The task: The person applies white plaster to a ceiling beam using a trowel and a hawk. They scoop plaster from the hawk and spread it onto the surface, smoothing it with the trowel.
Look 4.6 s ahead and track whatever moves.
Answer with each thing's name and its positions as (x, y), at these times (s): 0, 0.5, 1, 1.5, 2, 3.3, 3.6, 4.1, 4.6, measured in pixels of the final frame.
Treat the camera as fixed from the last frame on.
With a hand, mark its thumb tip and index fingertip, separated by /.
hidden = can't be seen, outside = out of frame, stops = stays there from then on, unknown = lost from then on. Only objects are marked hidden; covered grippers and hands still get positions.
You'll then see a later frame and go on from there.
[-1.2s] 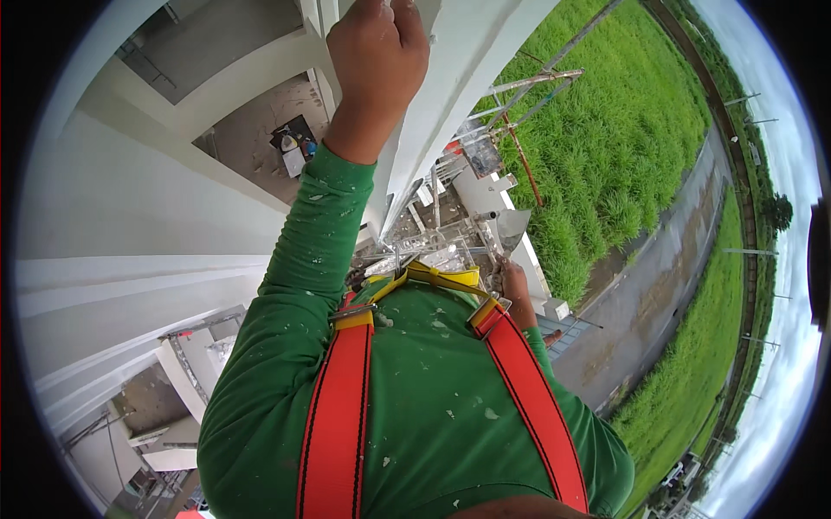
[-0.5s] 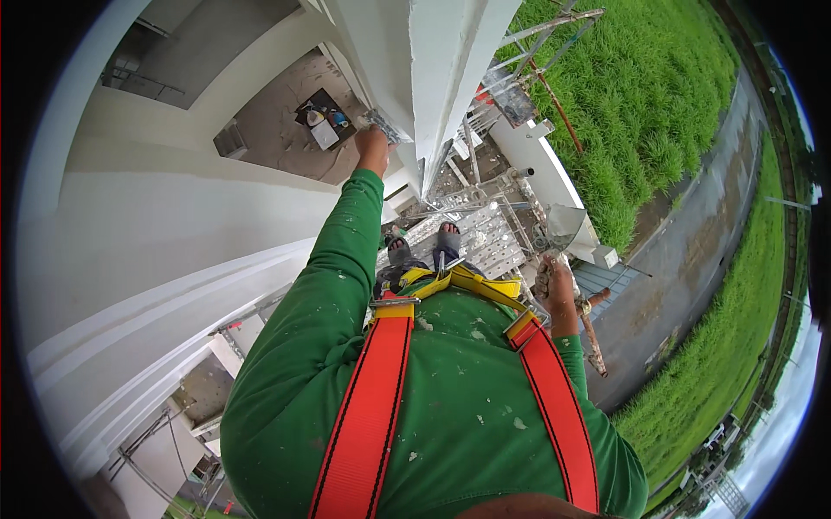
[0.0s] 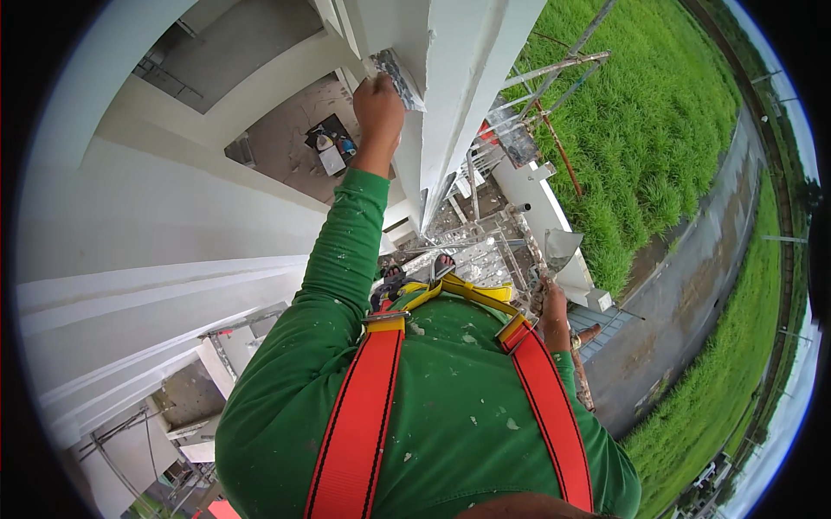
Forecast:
rectangular metal plastering scraper: (396, 80) (396, 112) (396, 133) (395, 28) outside outside hidden (379, 96) (427, 190)
wide triangular putty knife: (558, 253) (548, 209) (556, 233) (587, 233) (584, 225) (573, 221) (561, 200) (534, 160) (509, 150)
right hand: (542, 276)/(541, 288) (532, 237)/(534, 250) (542, 258)/(541, 268) (569, 252)/(568, 267) (567, 244)/(564, 260) (555, 242)/(555, 256) (545, 228)/(546, 241) (541, 215)/(518, 219) (507, 209)/(504, 219)

